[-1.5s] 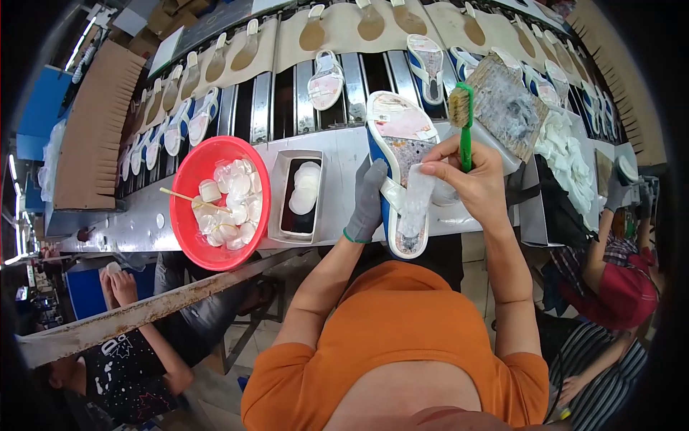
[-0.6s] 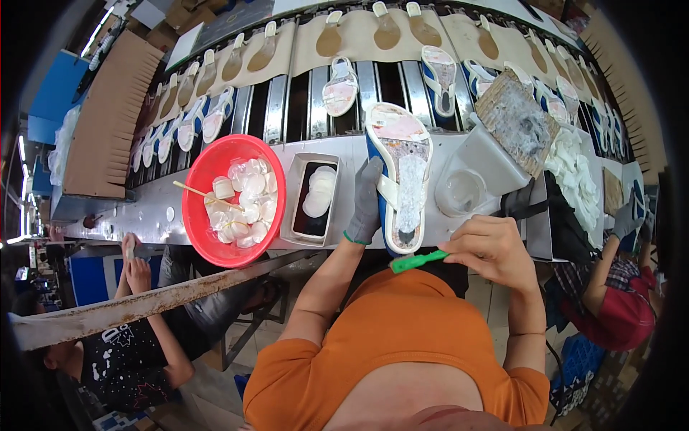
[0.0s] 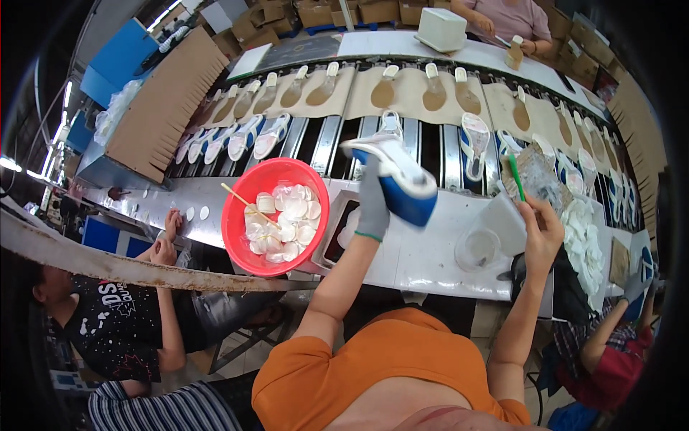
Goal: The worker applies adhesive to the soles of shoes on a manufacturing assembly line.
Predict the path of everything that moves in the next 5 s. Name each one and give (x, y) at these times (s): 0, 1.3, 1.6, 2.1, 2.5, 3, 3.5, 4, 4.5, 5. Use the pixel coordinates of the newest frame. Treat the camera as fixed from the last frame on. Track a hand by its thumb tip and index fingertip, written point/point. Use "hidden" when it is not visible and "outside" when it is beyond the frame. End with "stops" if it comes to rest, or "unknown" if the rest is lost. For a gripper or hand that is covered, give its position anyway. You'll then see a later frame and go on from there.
green-handled brush: (519, 183) (493, 247) (490, 268) (486, 236) (385, 153) (380, 162) (380, 150) (353, 146) (337, 159) (428, 176)
white sandal on blue last: (392, 175) (329, 133) stops
left hand: (370, 158)/(377, 153) (407, 184)/(416, 176) (342, 152)/(358, 160) (344, 159)/(366, 158) (346, 158)/(369, 159) (345, 164)/(367, 159) (344, 164)/(366, 159) (325, 173)/(339, 167) (319, 174)/(331, 161) (405, 130)/(373, 122)
right hand: (523, 206)/(524, 197) (503, 267)/(506, 255) (499, 282)/(501, 276) (491, 249)/(482, 244) (395, 162)/(395, 157) (394, 166)/(393, 162) (393, 155)/(392, 152) (365, 156)/(362, 148) (353, 161)/(346, 157) (438, 209)/(431, 192)

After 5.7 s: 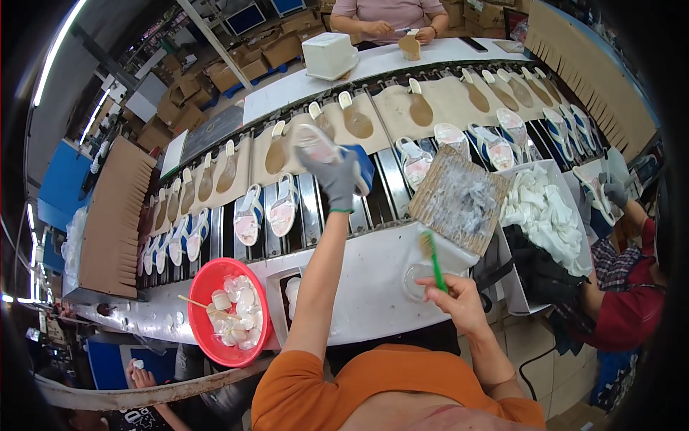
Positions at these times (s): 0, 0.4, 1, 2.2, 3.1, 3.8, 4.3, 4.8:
green-handled brush: (436, 264) (375, 265) (442, 294) (390, 318) (402, 290) (398, 291) (387, 321) (394, 316)
white sandal on blue last: (333, 158) (257, 287) (327, 316) (366, 318) (366, 318) (364, 318) (369, 317) (373, 316)
left hand: (349, 153)/(297, 145) (221, 311)/(234, 241) (347, 315)/(337, 292) (347, 317)/(366, 296) (343, 312)/(366, 294) (350, 314)/(371, 296) (356, 313)/(376, 295) (361, 312)/(379, 295)
right hand: (426, 293)/(416, 282) (367, 271)/(341, 273) (451, 304)/(451, 293) (398, 323)/(398, 318) (408, 299)/(412, 295) (407, 300)/(410, 297) (394, 329)/(395, 322) (399, 325)/(400, 318)

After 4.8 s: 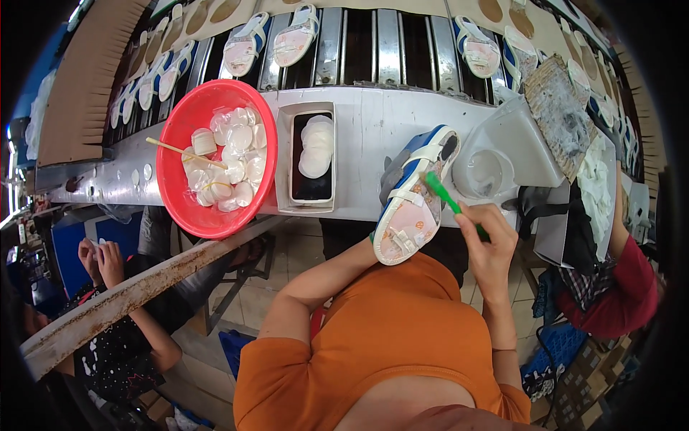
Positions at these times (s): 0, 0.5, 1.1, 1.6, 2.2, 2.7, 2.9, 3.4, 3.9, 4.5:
green-handled brush: (453, 206) (421, 230) (402, 245) (422, 217) (471, 196) (490, 193) (487, 201) (495, 178) (500, 156) (491, 187)
white sandal on blue last: (416, 195) (414, 192) (415, 175) (410, 159) (391, 133) (395, 165) (400, 165) (445, 184) (451, 189) (442, 182)
left hand: (399, 185)/(424, 171) (411, 204)/(425, 179) (417, 188)/(419, 158) (430, 196)/(424, 163) (414, 166)/(408, 142) (374, 149)/(392, 140) (379, 148)/(400, 141) (430, 183)/(436, 159) (442, 199)/(442, 165) (427, 170)/(437, 157)
right hand: (457, 220)/(461, 211) (449, 232)/(452, 224) (438, 238)/(441, 232) (436, 235)/(439, 227) (484, 210)/(486, 203) (498, 204)/(501, 203) (497, 213)/(497, 221) (501, 188)/(503, 182) (507, 166)/(510, 161) (507, 193)/(516, 187)

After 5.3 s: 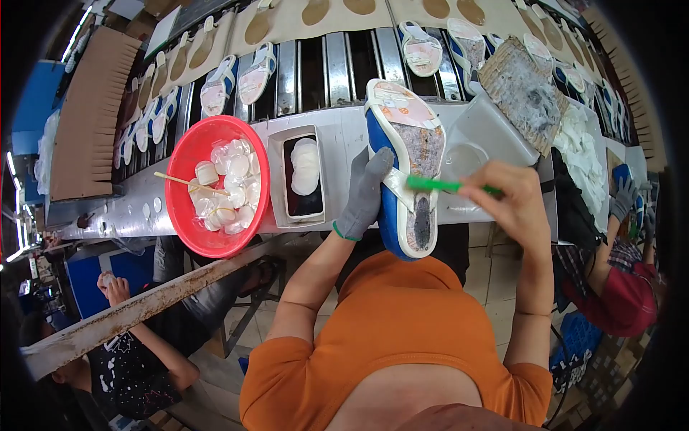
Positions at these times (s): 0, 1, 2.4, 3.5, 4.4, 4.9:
green-handled brush: (450, 186) (439, 222) (448, 143) (452, 144) (504, 163) (582, 148)
white sandal on blue last: (406, 164) (384, 146) (380, 155) (405, 166) (375, 152) (387, 159)
left hand: (383, 150)/(398, 140) (351, 123)/(381, 109) (341, 147)/(362, 124) (382, 151)/(398, 144) (365, 136)/(370, 129) (383, 130)/(368, 107)
right hand: (463, 200)/(471, 191) (451, 232)/(463, 217) (462, 157)/(469, 153) (469, 154)/(473, 149) (515, 184)/(519, 175) (570, 163)/(577, 152)

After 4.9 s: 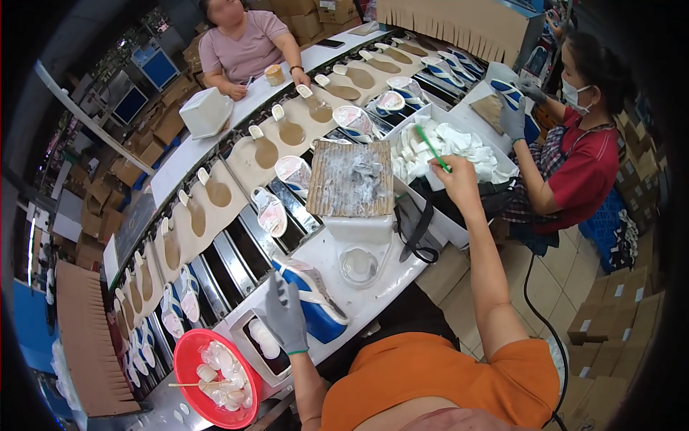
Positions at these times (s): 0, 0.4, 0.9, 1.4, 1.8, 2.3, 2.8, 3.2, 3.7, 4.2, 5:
green-handled brush: (433, 150) (403, 194) (360, 190) (386, 163) (402, 146) (382, 191) (379, 280) (338, 244) (313, 237) (340, 308) (364, 189)
white sandal on blue last: (311, 298) (306, 292) (306, 292) (306, 292) (306, 292) (313, 294) (290, 278) (302, 276) (309, 280) (296, 284) (219, 286)
white fabric strip: hidden (354, 241) (342, 243) (347, 221) (351, 197) (355, 250) (363, 351) (325, 312) (324, 307) (316, 289) hidden
left hand: (290, 286)/(273, 275) (346, 260)/(325, 232) (347, 254)/(339, 235) (344, 255)/(353, 263) (297, 284)/(271, 275) (306, 285)/(294, 281) (269, 282)/(276, 258) (278, 285)/(290, 261) (289, 290)/(295, 263) (276, 289)/(287, 268) (222, 283)/(212, 279)
right hand: (435, 172)/(432, 158) (366, 224)/(360, 218) (338, 224)/(337, 215) (350, 184)/(352, 184) (359, 175)/(362, 172) (352, 235)/(354, 228) (349, 330)/(350, 325) (317, 289)/(320, 281) (305, 281)/(306, 248) (356, 304)/(351, 297) (379, 202)/(374, 193)

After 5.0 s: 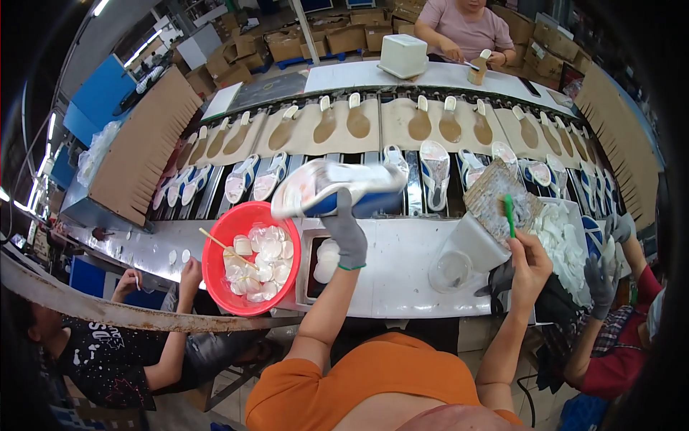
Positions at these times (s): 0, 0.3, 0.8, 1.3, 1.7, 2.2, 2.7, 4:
green-handled brush: (510, 221) (533, 240) (542, 242) (523, 263) (496, 266) (466, 256) (470, 269) (459, 283)
white sandal on blue last: (339, 191) (323, 171) (338, 165) (328, 166) stops
white sandal on blue last: (434, 175) (434, 175) (434, 175) (422, 167) (412, 156) (389, 174) (408, 251) (368, 274)
left hand: (343, 191)/(331, 181) (337, 159)/(318, 161) (354, 157)/(351, 155) (437, 183)/(408, 162) (426, 179)/(392, 155) (350, 168)/(368, 139) (359, 239)/(386, 217) (386, 293)/(376, 268)
right hand: (512, 239)/(514, 230) (528, 258)/(528, 250) (537, 261)/(536, 253) (519, 276)/(524, 264) (498, 280)/(499, 269) (464, 250)/(425, 254) (433, 282)/(441, 250) (468, 298)/(470, 292)

